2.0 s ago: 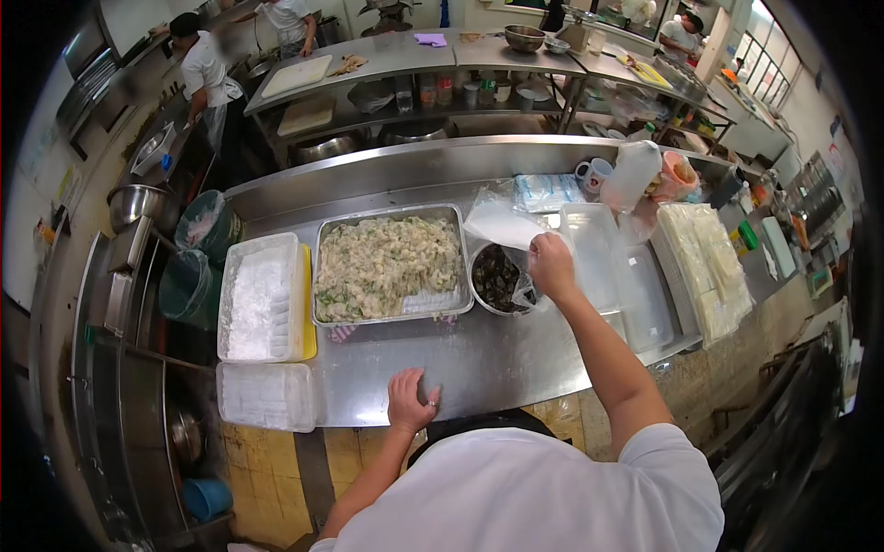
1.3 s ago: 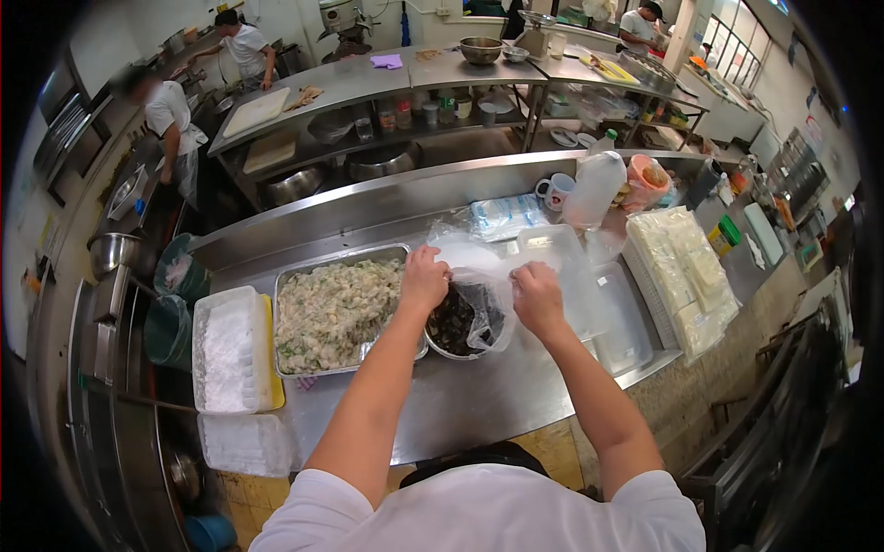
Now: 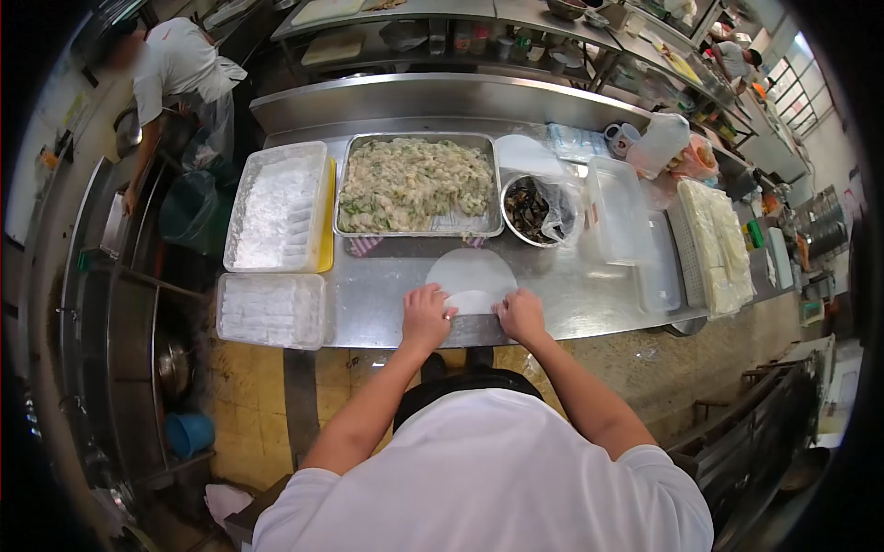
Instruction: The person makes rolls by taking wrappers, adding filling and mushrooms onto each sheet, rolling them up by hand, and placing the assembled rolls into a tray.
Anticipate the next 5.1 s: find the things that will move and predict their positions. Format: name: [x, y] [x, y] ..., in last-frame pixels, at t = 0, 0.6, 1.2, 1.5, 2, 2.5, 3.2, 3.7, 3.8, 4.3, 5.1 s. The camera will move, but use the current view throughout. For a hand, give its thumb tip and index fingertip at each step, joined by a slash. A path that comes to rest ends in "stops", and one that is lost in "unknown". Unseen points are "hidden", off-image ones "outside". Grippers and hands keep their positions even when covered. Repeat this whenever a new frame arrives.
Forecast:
portion of filling: hidden hidden hidden hidden hidden [446, 213] [472, 198] [471, 181] [469, 175] [465, 176] [465, 284]
left hand: [455, 316]/[450, 302] [473, 341]/[468, 308] [463, 322]/[462, 305] [461, 323]/[461, 305] [460, 322]/[461, 305] [460, 322]/[458, 304] [458, 320]/[454, 306] stops
right hand: [496, 307]/[505, 307] [505, 325]/[509, 300] [471, 212]/[472, 208] [466, 204]/[471, 202] [451, 225]/[456, 224] [444, 210]/[442, 213] [466, 197]/[469, 199] [464, 174]/[467, 179] [463, 170]/[463, 175] [457, 174]/[459, 177] [465, 282]/[463, 283]

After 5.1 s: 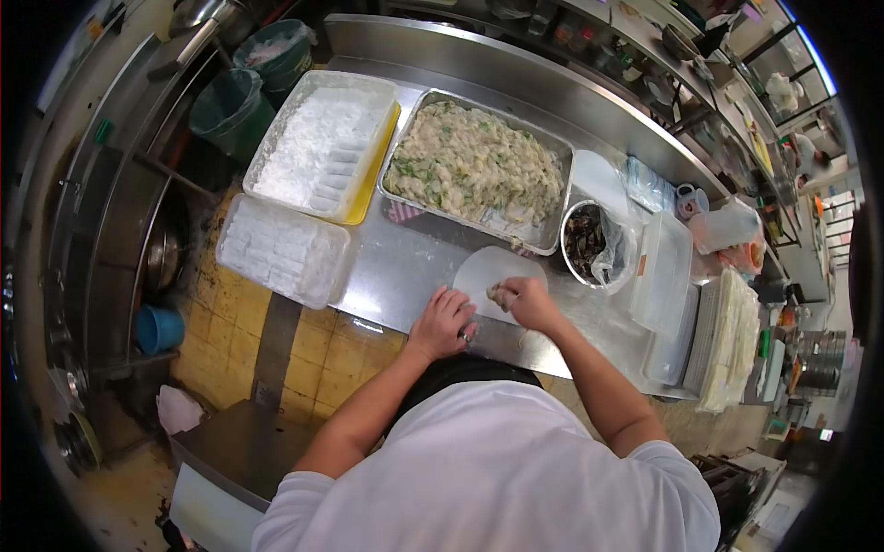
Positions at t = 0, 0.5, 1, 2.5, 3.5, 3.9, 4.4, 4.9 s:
round white wrapper: [497, 280] [497, 280] [497, 280] [497, 280] [507, 283] [513, 286] [513, 288] [507, 309]
portion of filling: [497, 294] [494, 305] [499, 308] [490, 304] [496, 306] [507, 317] hidden hidden
dark mushroom slice: hidden hidden hidden [500, 303] [501, 309] [510, 318] hidden hidden
left hand: [471, 326]/[473, 308] [471, 326]/[474, 308] [470, 318]/[473, 304] [469, 315]/[473, 305] [469, 301]/[459, 299] [498, 320]/[493, 315] [499, 332]/[506, 304] [481, 360]/[503, 326]
right hand: [499, 293]/[496, 292] [502, 316]/[505, 310] [516, 318]/[517, 309] [504, 309]/[505, 306] [524, 322]/[525, 328] [524, 323]/[527, 324] [508, 325]/[511, 318] [515, 358]/[518, 328]

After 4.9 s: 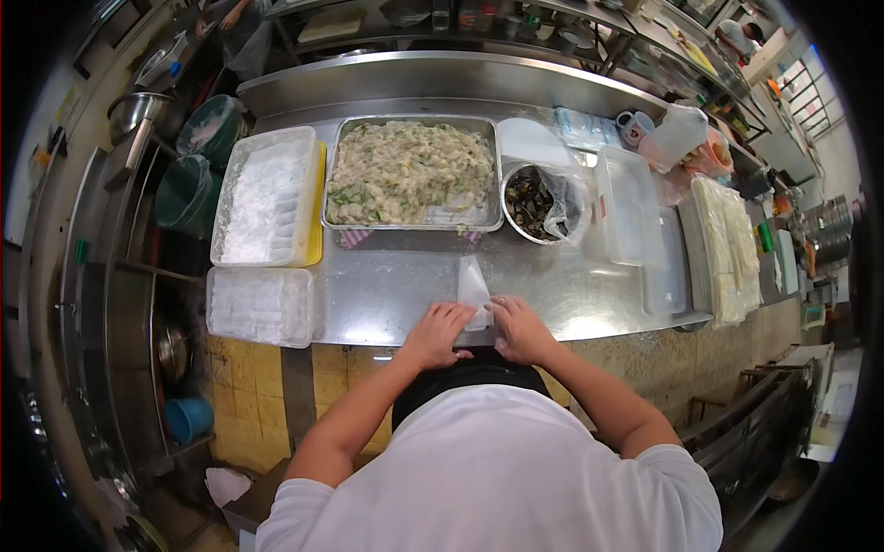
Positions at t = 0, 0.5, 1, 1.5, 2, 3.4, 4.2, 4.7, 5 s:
round white wrapper: [474, 293] [476, 313] [476, 304] [476, 302] [478, 297] [478, 299] [479, 300] [478, 296] [475, 293]
left hand: [466, 349]/[475, 310] [473, 346]/[476, 326] [471, 324]/[474, 318] [466, 326]/[471, 312] [471, 316]/[480, 299] [469, 316]/[476, 298] [470, 317]/[476, 300] [470, 314]/[477, 297] [469, 306]/[474, 287]
right hand: [498, 337]/[488, 307] [487, 344]/[486, 328] [481, 327]/[484, 319] [484, 328]/[481, 314] [484, 317]/[484, 301] [462, 244]/[464, 221] [506, 291]/[469, 267] [492, 316]/[486, 293] [481, 308]/[480, 293]

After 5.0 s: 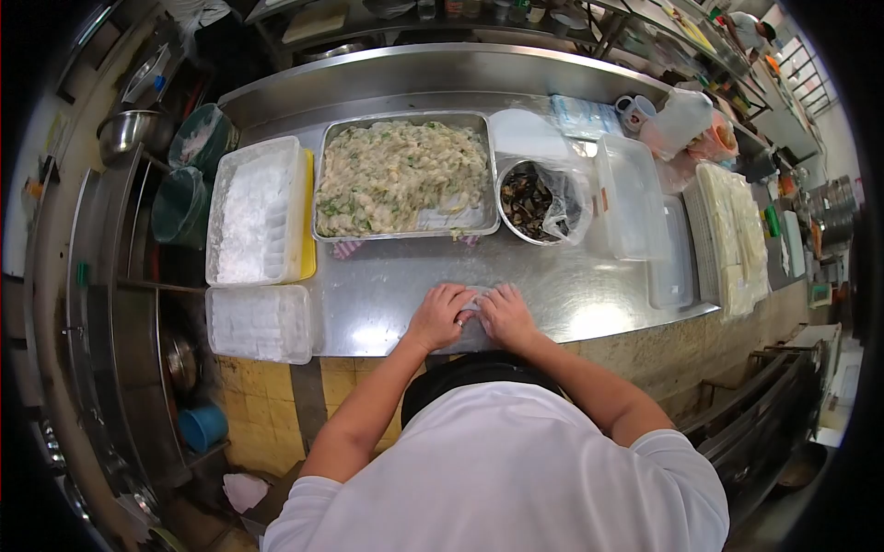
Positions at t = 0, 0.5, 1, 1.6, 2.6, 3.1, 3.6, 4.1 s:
round white wrapper: [474, 299] [480, 287] [474, 291] [383, 253] hidden hidden hidden hidden
round white wrapper: hidden hidden hidden hidden hidden [502, 121] [526, 128] [570, 87]
left hand: [468, 313]/[472, 294] [473, 297]/[476, 281] [470, 305]/[474, 281] [368, 309]/[350, 288] [363, 313]/[351, 291] [372, 313]/[358, 291] [407, 319]/[388, 300] [431, 320]/[411, 298]
right hand: [480, 314]/[479, 300] [482, 304]/[483, 284] [485, 305]/[478, 284] [384, 263]/[379, 250] [270, 192]/[267, 190] [483, 149]/[482, 144] [539, 152]/[543, 151] [589, 116]/[591, 114]

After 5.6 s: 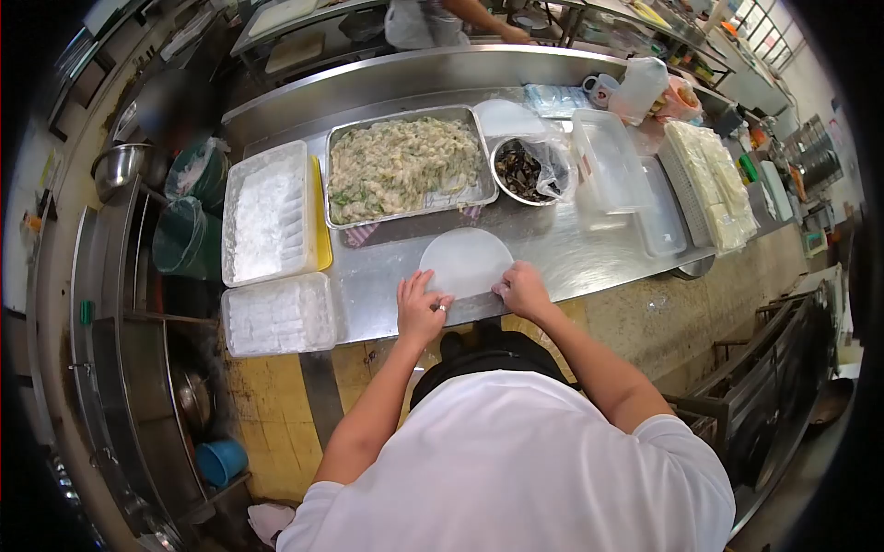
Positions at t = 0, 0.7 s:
left hand: [449, 300]/[442, 300] [479, 324]/[469, 290]

